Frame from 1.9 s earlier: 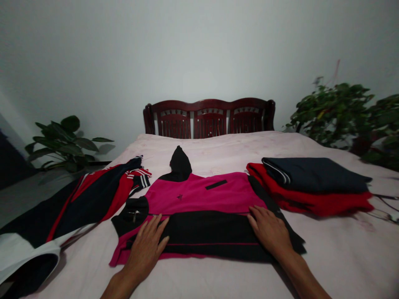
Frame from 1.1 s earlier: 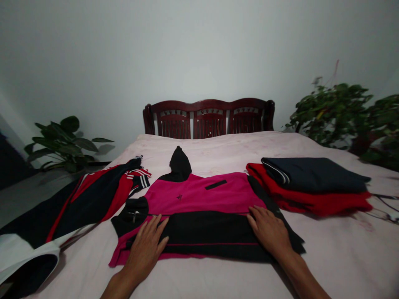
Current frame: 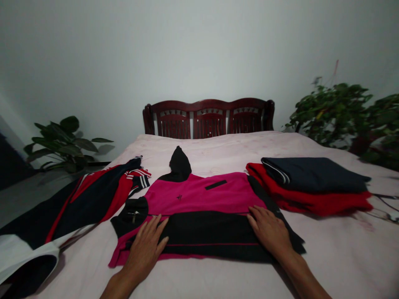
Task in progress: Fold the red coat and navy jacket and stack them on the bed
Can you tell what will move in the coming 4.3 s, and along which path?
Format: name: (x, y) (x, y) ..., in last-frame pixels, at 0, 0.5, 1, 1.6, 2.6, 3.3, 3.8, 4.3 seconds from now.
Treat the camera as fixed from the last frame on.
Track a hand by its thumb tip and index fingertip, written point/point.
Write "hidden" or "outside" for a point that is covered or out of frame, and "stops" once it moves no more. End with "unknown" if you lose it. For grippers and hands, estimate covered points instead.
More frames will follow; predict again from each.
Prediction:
left hand: (165, 236)/(168, 219) (165, 236)/(168, 219) (165, 236)/(168, 219) (163, 232)/(166, 219) (145, 216)/(150, 215) (148, 221)/(149, 222) stops

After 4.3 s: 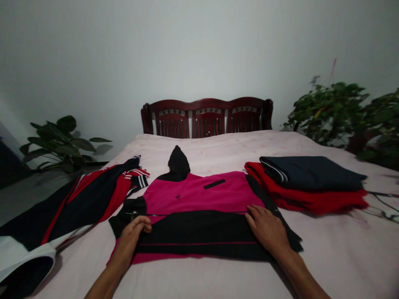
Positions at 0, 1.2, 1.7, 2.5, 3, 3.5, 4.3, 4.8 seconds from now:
left hand: (147, 222)/(149, 223) (147, 222)/(149, 223) (147, 222)/(149, 222) (147, 221)/(150, 222) (148, 221)/(150, 222) (148, 222)/(150, 223) (147, 222)/(150, 223) (158, 207)/(160, 207)
right hand: (248, 214)/(248, 206) (248, 214)/(248, 206) (248, 214)/(248, 206) (248, 214)/(248, 206) (248, 214)/(248, 206) (248, 214)/(248, 206) (248, 214)/(247, 206) (252, 194)/(249, 197)

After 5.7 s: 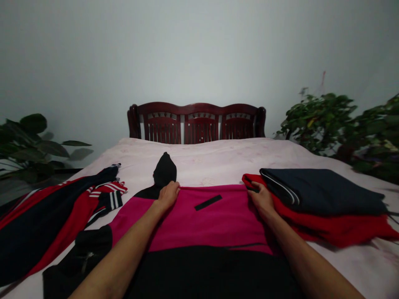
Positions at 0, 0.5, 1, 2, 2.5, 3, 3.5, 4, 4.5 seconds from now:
magenta and black jacket: (193, 248) (193, 248) (191, 248) (191, 258) stops
left hand: (179, 189)/(180, 190) (180, 201)/(183, 193) (150, 199)/(141, 192) (139, 211)/(134, 215) (137, 214)/(138, 221) (147, 218)/(144, 211) (150, 248)/(161, 249) (127, 252)/(138, 241) (136, 226)/(144, 217)
right hand: (248, 189)/(251, 182) (228, 199)/(227, 190) (221, 196)/(220, 192) (241, 226)/(231, 228) (170, 219)/(168, 210) (171, 275)/(154, 255) (189, 200)/(180, 210) (234, 192)/(232, 182) (250, 216)/(246, 207)

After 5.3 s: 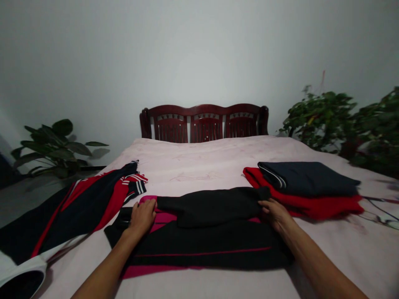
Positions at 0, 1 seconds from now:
left hand: (152, 210)/(157, 206) (164, 206)/(168, 211)
right hand: (259, 201)/(263, 195) (198, 220)/(191, 216)

